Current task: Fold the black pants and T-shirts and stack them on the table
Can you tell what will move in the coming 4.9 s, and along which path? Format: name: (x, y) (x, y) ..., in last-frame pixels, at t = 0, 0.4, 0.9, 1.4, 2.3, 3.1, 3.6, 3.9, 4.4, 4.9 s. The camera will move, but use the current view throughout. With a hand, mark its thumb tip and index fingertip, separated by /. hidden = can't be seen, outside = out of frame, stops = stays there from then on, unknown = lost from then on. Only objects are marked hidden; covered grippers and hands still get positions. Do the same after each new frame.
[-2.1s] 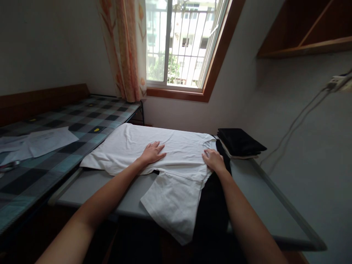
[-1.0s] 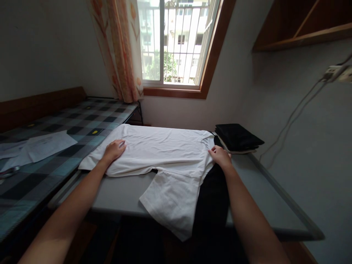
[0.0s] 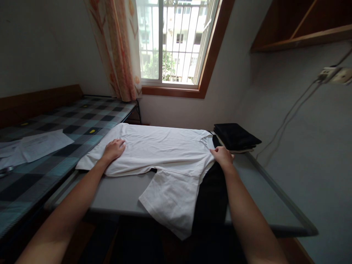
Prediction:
left hand: (124, 145)/(125, 142) (124, 145)/(125, 142) (124, 145)/(125, 142) (124, 145)/(125, 142) (124, 145)/(125, 142) (124, 145)/(125, 142) (118, 141)/(117, 138) unknown
right hand: (210, 150)/(213, 153) (208, 149)/(212, 155) (208, 151)/(211, 155) (209, 151)/(211, 154) (209, 151)/(211, 154) (208, 151)/(211, 154) (211, 151)/(216, 154) (212, 152)/(217, 154) (210, 144)/(213, 141) (205, 141)/(206, 136)

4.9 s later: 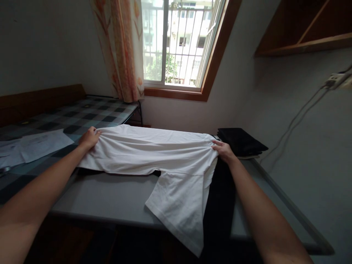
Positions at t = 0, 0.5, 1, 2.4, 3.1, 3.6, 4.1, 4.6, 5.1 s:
left hand: (102, 132)/(96, 132) (114, 132)/(111, 127) (155, 173)/(167, 169) (148, 167)/(158, 163) (149, 164)/(149, 166) (145, 167)/(146, 168) (147, 170)/(143, 171) (152, 170)/(147, 170) (147, 175)/(141, 175)
right hand: (209, 145)/(210, 141) (210, 144)/(212, 143) (214, 152)/(216, 152) (212, 159)/(210, 153) (209, 161)/(208, 154) (211, 157)/(211, 155) (211, 158)/(210, 156) (211, 158)/(209, 156) (215, 168)/(212, 169)

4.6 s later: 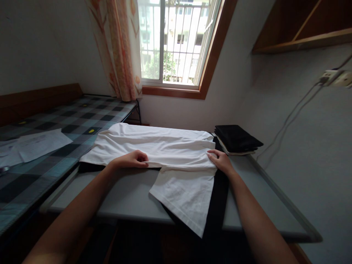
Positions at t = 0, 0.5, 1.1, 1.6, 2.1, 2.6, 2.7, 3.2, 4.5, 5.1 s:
left hand: (150, 167)/(145, 167) (145, 171)/(139, 171) (144, 175)/(142, 174) (113, 174)/(121, 172) (85, 160)/(90, 159) (80, 161)/(83, 158) (76, 160)/(80, 156) (72, 163)/(75, 164) (165, 172)/(178, 168) (142, 167)/(152, 159)
right hand: (208, 154)/(206, 153) (211, 164)/(209, 165) (208, 163)/(212, 172) (217, 166)/(211, 165) (216, 179)/(210, 171) (218, 167)/(215, 164) (218, 162)/(216, 160) (214, 160)/(212, 158) (216, 159)/(213, 155) (212, 160)/(208, 157)

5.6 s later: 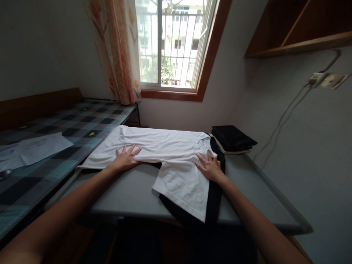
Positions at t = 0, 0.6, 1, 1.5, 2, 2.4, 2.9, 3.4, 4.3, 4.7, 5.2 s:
white T-shirt: (161, 150) (161, 141) (160, 137) (161, 137) (161, 143) (161, 144) (160, 145) stops
black T-shirt: (214, 198) (202, 184) (197, 171) (195, 167) (202, 184) (204, 192) stops
left hand: (142, 161)/(141, 148) (148, 148)/(145, 139) (150, 141)/(146, 135) (146, 141)/(146, 140) (137, 151)/(141, 150) (110, 145)/(117, 141) (105, 154)/(111, 147) (101, 144)/(109, 143) (97, 156)/(102, 153) (145, 162)/(153, 155) (164, 173)/(170, 172)
right hand: (196, 163)/(197, 154) (191, 148)/(193, 143) (189, 141)/(191, 137) (191, 141)/(193, 137) (194, 155)/(195, 148) (195, 159)/(197, 151) (195, 158)/(197, 152) (195, 159)/(197, 152) (199, 165)/(200, 157) (205, 164)/(203, 164) (207, 160)/(204, 159)

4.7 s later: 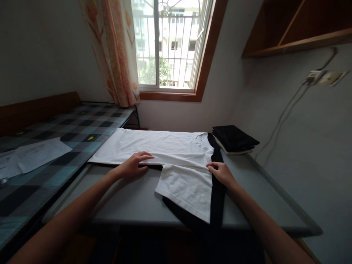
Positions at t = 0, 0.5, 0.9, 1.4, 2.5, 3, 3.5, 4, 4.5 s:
left hand: (147, 167)/(155, 159) (167, 177)/(173, 176) (168, 178)/(174, 176) (176, 182)/(176, 179) (166, 155)/(166, 146) (164, 160)/(164, 155) (163, 165)/(165, 161) (166, 166)/(165, 160) (166, 170)/(167, 164)
right hand: (208, 166)/(205, 166) (210, 162)/(206, 161) (198, 151)/(194, 150) (203, 153)/(201, 154) (201, 149)/(198, 149) (200, 159)/(200, 157) (202, 161)/(202, 161) (204, 166)/(201, 160) (205, 167)/(203, 161)

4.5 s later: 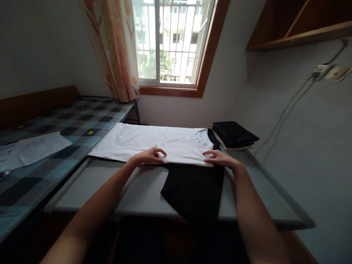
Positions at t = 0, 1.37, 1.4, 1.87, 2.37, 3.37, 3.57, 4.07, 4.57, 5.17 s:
left hand: (165, 164)/(166, 158) (162, 154)/(164, 147) (163, 154)/(164, 148) (164, 155)/(162, 145) (164, 154)/(162, 144) (170, 159)/(170, 149) (167, 157)/(166, 148) (126, 151)/(124, 145) (99, 157)/(102, 156) (91, 153)/(91, 151)
right hand: (204, 162)/(201, 156) (198, 152)/(195, 150) (197, 152)/(195, 150) (188, 147)/(186, 146) unknown

